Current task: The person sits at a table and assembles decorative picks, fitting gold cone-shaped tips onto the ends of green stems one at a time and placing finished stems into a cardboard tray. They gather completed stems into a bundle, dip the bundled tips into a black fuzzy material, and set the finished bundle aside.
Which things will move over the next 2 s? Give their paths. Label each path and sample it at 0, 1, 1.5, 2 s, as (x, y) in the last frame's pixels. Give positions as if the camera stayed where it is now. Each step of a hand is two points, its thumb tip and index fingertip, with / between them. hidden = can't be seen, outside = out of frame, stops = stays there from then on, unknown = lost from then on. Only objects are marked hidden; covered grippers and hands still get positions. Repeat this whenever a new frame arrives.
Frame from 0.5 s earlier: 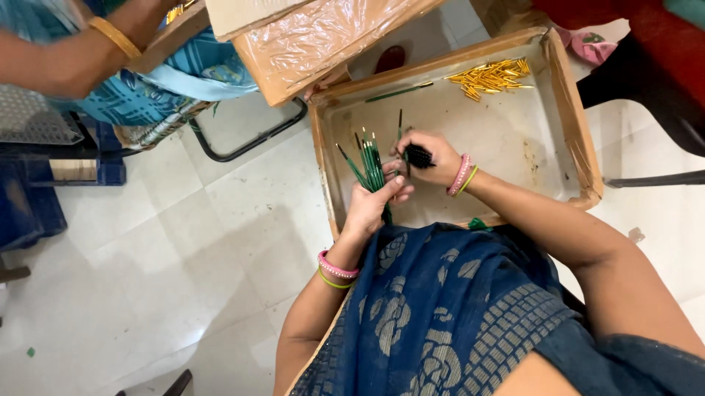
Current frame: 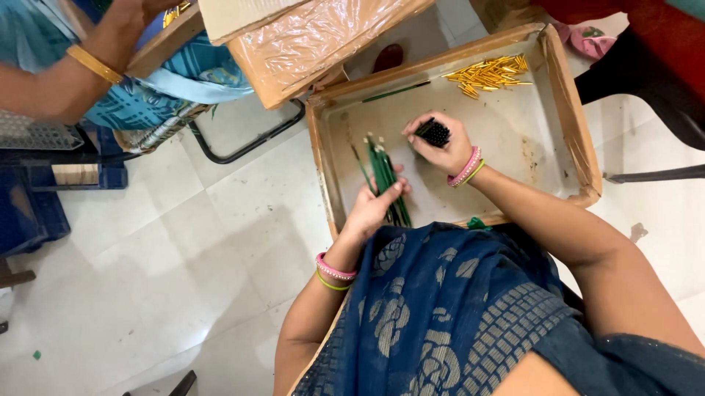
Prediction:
bundle of green stems with black tips: (433, 134) (439, 125) (407, 168) (414, 158)
right hand: (413, 140)/(413, 130) (428, 118)/(446, 99) (396, 188)/(384, 151) (398, 166)/(397, 155)

